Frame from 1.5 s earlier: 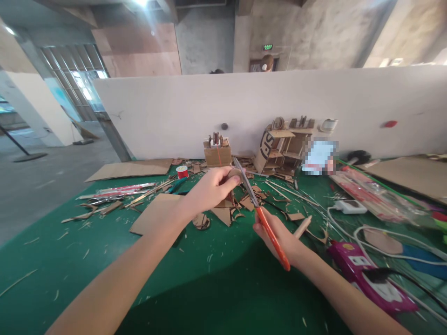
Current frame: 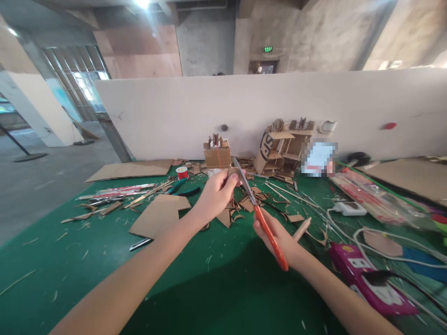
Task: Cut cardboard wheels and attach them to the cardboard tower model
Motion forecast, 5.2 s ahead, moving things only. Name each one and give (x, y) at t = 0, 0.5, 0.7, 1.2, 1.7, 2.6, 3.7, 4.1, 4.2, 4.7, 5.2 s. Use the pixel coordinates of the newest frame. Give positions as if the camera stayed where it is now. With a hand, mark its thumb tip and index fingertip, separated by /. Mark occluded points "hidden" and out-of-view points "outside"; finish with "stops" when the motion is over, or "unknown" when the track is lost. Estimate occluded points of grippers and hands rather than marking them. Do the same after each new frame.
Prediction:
left hand: (238, 174)/(238, 185) (239, 176)/(237, 187) (240, 175)/(237, 187) (240, 178)/(240, 189) (241, 183)/(237, 193) (240, 178)/(238, 190) stops

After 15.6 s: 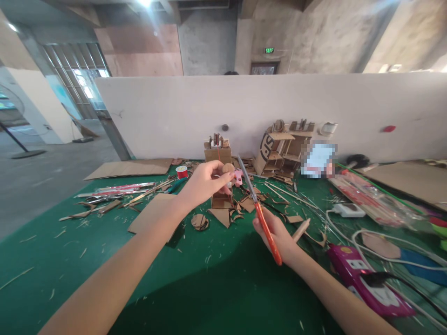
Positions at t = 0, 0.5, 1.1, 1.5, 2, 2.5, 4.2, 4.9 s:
orange and yellow scissors: (258, 207) (267, 202) (277, 195) (284, 196) (278, 197) (269, 195) (301, 205) (301, 205)
small cardboard disc: (229, 169) (231, 164) (236, 197) (239, 217) (243, 240) (243, 240) (243, 240) hidden
larger cardboard wheel: (199, 221) (199, 221) (199, 221) (199, 221) (201, 222) (204, 223) (223, 229) (229, 232)
left hand: (236, 173)/(228, 178) (230, 165)/(237, 171) (237, 218)/(237, 224) (245, 245)/(246, 234) (206, 224)/(205, 208) (205, 228)/(206, 224) (222, 235)/(229, 220) (241, 250)/(245, 244)

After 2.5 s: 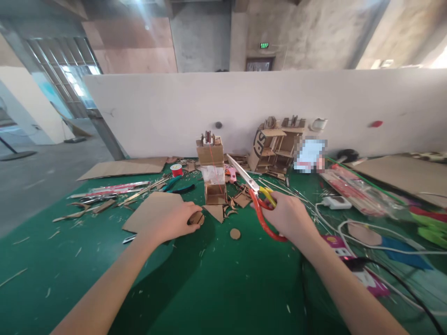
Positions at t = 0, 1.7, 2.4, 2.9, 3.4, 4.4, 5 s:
orange and yellow scissors: (256, 190) (284, 198) stops
larger cardboard wheel: (196, 219) (214, 224) (220, 226) (224, 228) (216, 225) (215, 228) (213, 219)
thin wooden stick: hidden hidden (247, 172) (248, 200) (240, 195) hidden hidden
left hand: (199, 224)/(200, 220) (216, 230)/(222, 216) (233, 243)/(238, 237) (222, 233)/(229, 225) (211, 229)/(220, 225) (212, 232)/(221, 227) (212, 229)/(220, 210)

